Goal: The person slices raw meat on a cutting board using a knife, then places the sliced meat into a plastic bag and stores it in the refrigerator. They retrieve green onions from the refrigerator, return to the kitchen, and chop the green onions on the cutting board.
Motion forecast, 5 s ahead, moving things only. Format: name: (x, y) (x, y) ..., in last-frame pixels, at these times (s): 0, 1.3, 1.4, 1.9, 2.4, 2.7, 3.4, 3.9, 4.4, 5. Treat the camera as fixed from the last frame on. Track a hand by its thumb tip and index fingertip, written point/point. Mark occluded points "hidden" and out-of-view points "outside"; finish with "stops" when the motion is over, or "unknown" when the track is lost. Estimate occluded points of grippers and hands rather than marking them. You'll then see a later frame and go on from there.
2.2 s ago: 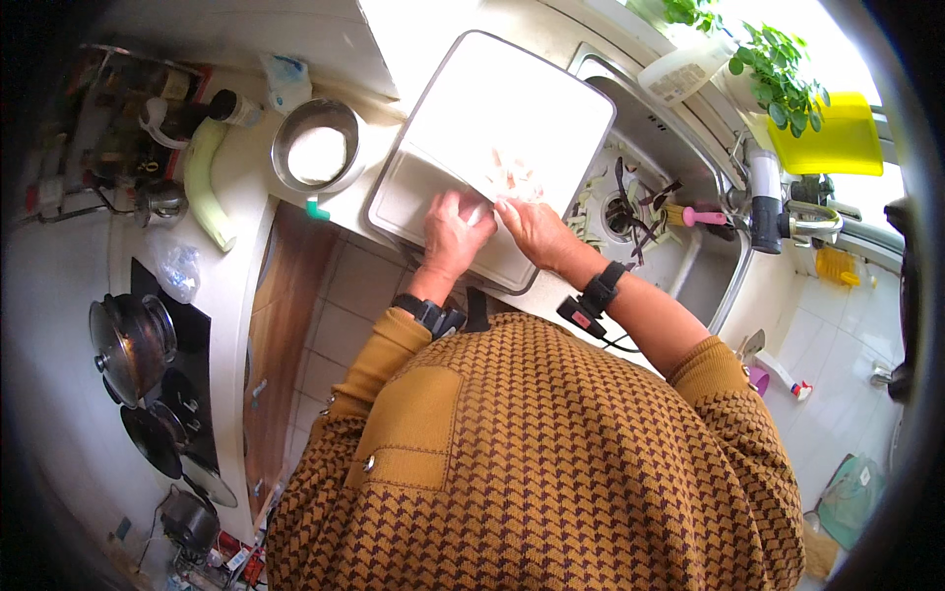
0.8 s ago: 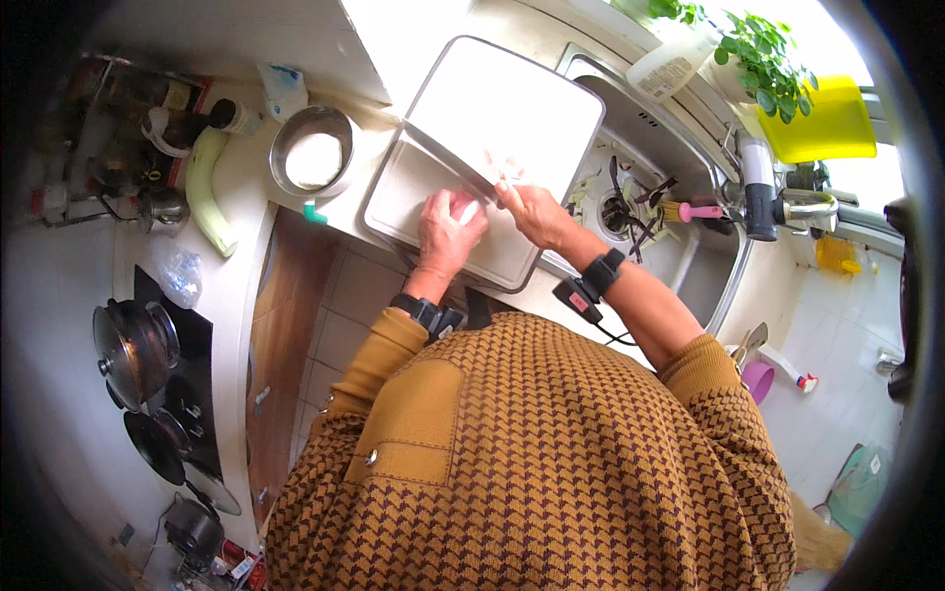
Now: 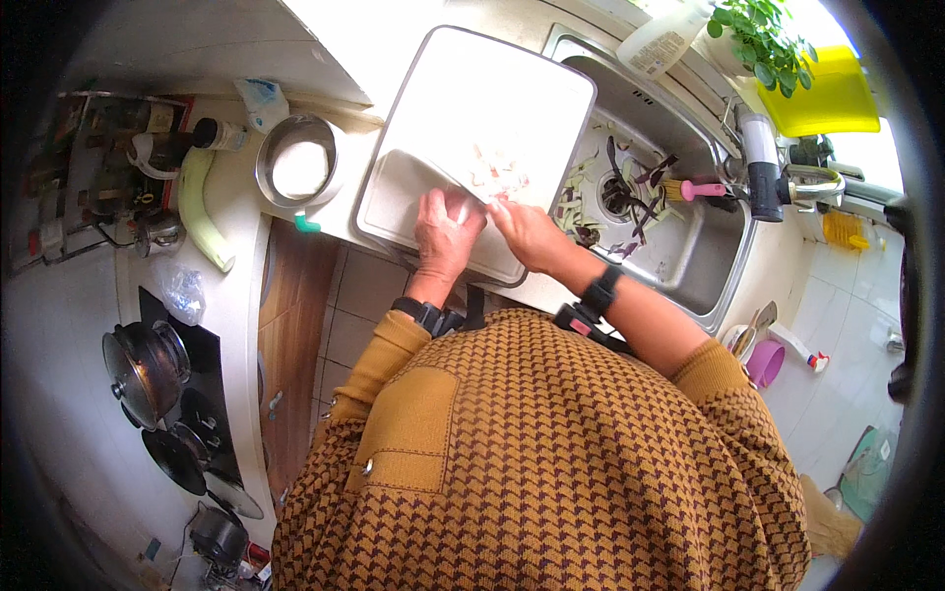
steel kitchen cleaver: (449, 177) (452, 165) (462, 151) (469, 187) (429, 167) (463, 166) (444, 178) (465, 181) (449, 178) (451, 168)
right hand: (494, 206)/(499, 223) (495, 191)/(499, 213) (506, 186)/(505, 210) (521, 214)/(523, 237) (468, 185)/(479, 200) (522, 193)/(529, 219) (495, 200)/(502, 222) (525, 200)/(538, 226) (504, 203)/(511, 225) (509, 188)/(520, 218)

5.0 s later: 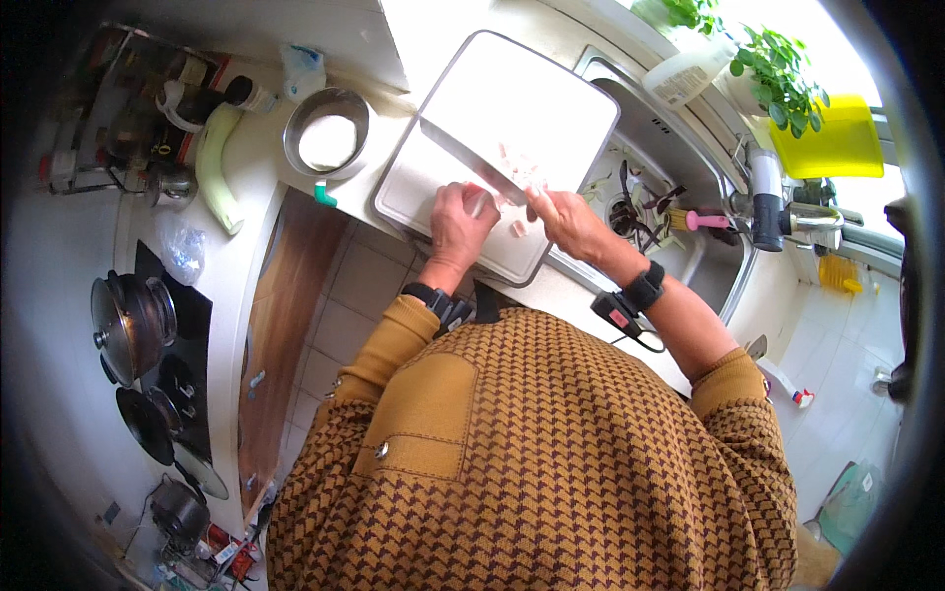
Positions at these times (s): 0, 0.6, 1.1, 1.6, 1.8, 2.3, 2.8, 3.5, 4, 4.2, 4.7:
steel kitchen cleaver: (477, 163) (462, 167) (502, 178) (480, 167) (461, 159) (503, 188) (469, 167) (494, 182) (451, 161) (473, 156) (486, 179)
right hand: (530, 188)/(535, 221) (507, 202)/(508, 219) (551, 209)/(551, 250) (520, 204)/(526, 239) (502, 196)/(505, 218) (554, 218)/(555, 265) (512, 201)/(521, 232) (539, 216)/(547, 262) (487, 185)/(488, 206) (512, 182)/(511, 212) (533, 206)/(549, 248)

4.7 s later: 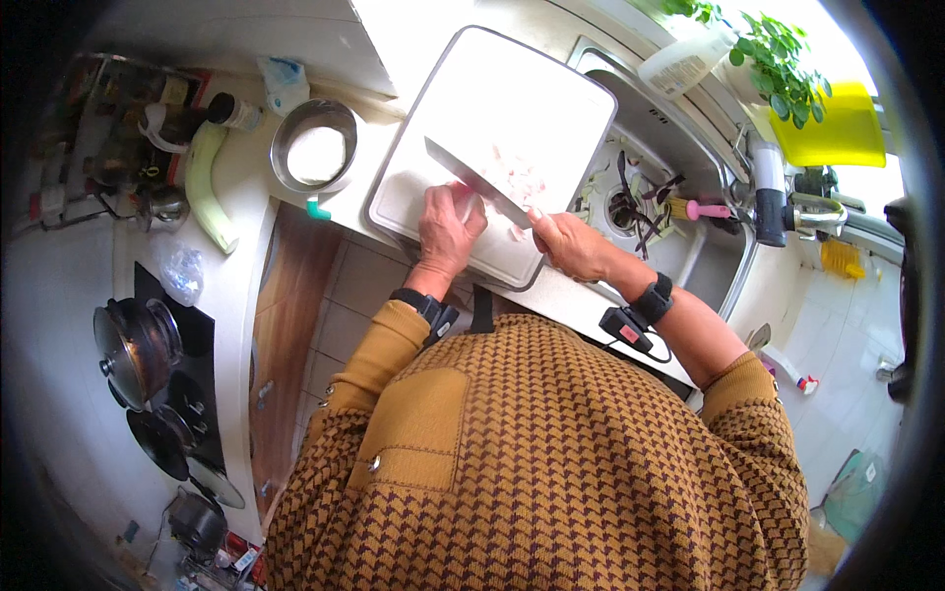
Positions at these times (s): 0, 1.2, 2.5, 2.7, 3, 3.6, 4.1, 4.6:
steel kitchen cleaver: (481, 185) (464, 173) (466, 170) (445, 165) (468, 183) (486, 183) (470, 182) (469, 153)
chunk of raw pork: (465, 201) (466, 201) (465, 202) (447, 197) (449, 195) (447, 194) (450, 196) (441, 201)
left hand: (489, 204)/(461, 191) (487, 203)/(463, 187) (485, 205)/(457, 187) (472, 198)/(445, 184) (470, 197)/(442, 186) (468, 192)/(442, 180) (468, 201)/(441, 182) (448, 191)/(428, 180)
right hand: (530, 211)/(549, 252) (516, 200)/(536, 242) (509, 204)/(520, 245) (485, 193)/(490, 215) (505, 203)/(522, 247) (534, 217)/(541, 264) (504, 219)/(512, 263) (506, 184)/(510, 230)

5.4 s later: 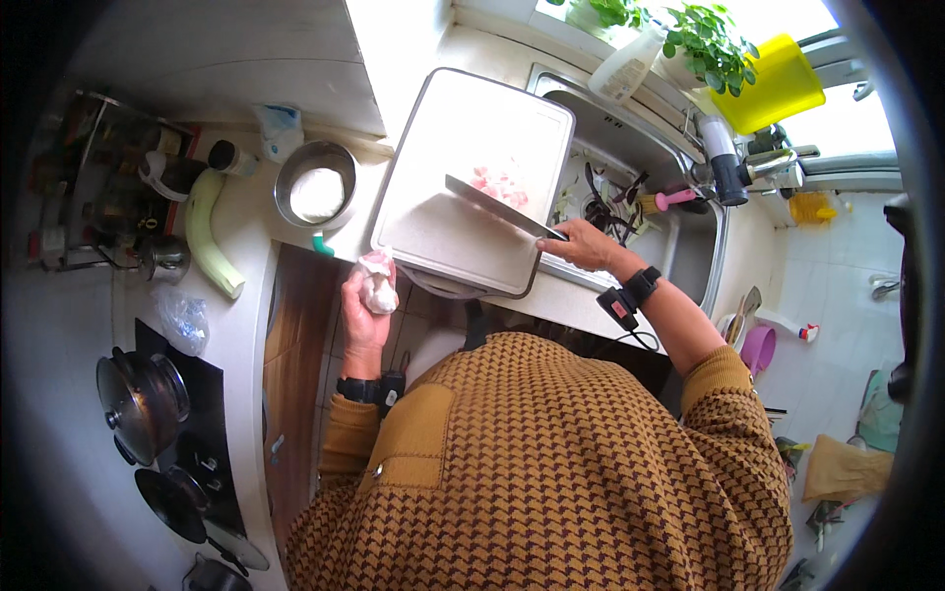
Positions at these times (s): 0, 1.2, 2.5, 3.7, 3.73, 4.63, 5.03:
steel kitchen cleaver: (502, 208) (484, 127) hidden hidden hidden hidden hidden
chunk of raw pork: (376, 284) (328, 372) (279, 511) outside outside outside outside
clear plastic bag: (182, 319) (182, 319) (221, 417) outside outside outside outside
left hand: (354, 272)/(378, 255) (302, 383)/(313, 344) (273, 526)/(262, 501) outside outside outside outside
right hand: (540, 248)/(564, 257) (523, 150)/(522, 140) (217, 394)/(215, 391) outside outside outside outside

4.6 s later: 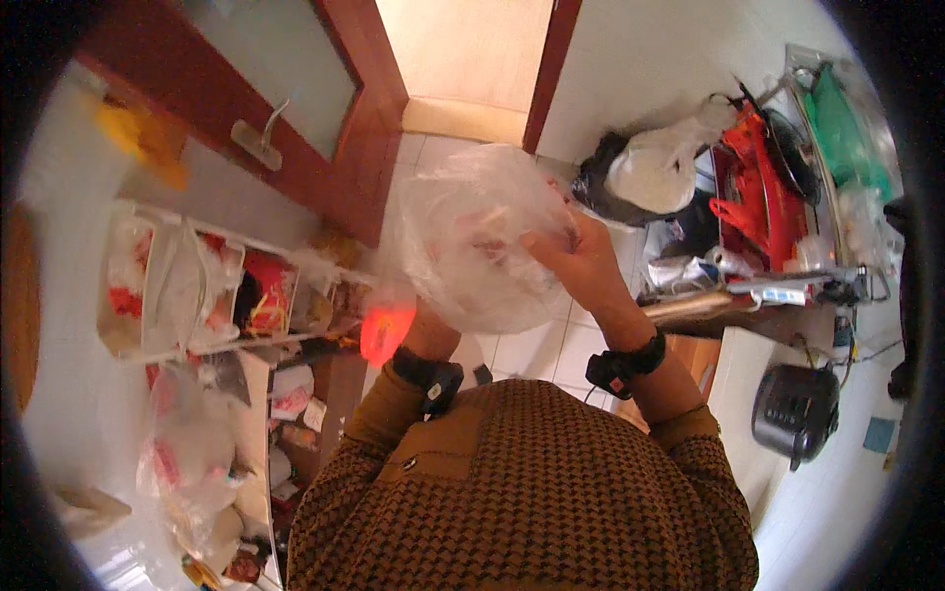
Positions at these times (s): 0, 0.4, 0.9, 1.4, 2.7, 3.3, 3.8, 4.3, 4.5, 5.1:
chunk of raw pork: (475, 248) (379, 95) (437, 1) outside outside outside outside outside outside outside
clear plastic bag: (484, 236) (463, 27) outside outside outside outside outside outside outside outside
left hand: (439, 239)/(474, 223) (362, 92)/(388, 78) (424, 4)/outside outside outside outside outside outside outside outside
right hand: (523, 246)/(529, 217) (519, 61)/(528, 51) (464, 2)/outside outside outside outside outside outside outside outside

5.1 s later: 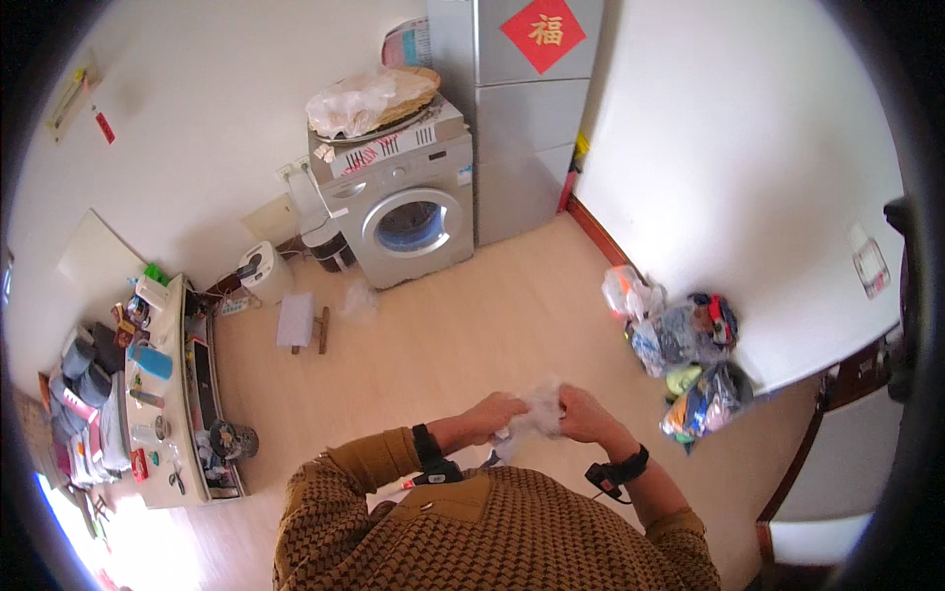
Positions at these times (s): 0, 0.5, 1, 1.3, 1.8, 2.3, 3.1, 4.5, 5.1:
chunk of raw pork: (543, 411) (570, 251) (577, 169) (544, 158) (494, 160) (493, 166) (528, 144) (517, 135) hidden
clear plastic bag: (534, 415) (570, 251) (574, 170) (543, 160) (496, 162) (494, 167) (528, 144) (518, 135) hidden
silver refrigerator middle door: (532, 118) (532, 118) (532, 118) (532, 118) (529, 117) (553, 123) (619, 164) stops
left hand: (525, 416)/(532, 404) (570, 280)/(579, 264) (568, 169)/(588, 170) (528, 163)/(537, 163) (486, 160)/(486, 159) (485, 162)/(481, 166) (522, 141)/(520, 140) (506, 122)/(508, 127) (504, 142)/(500, 144)
right hand: (545, 421)/(539, 399) (581, 263)/(557, 246) (589, 170)/(575, 147) (570, 151)/(554, 139) (482, 107)/(475, 105) (523, 131)/(512, 123) (654, 151)/(646, 140) stops

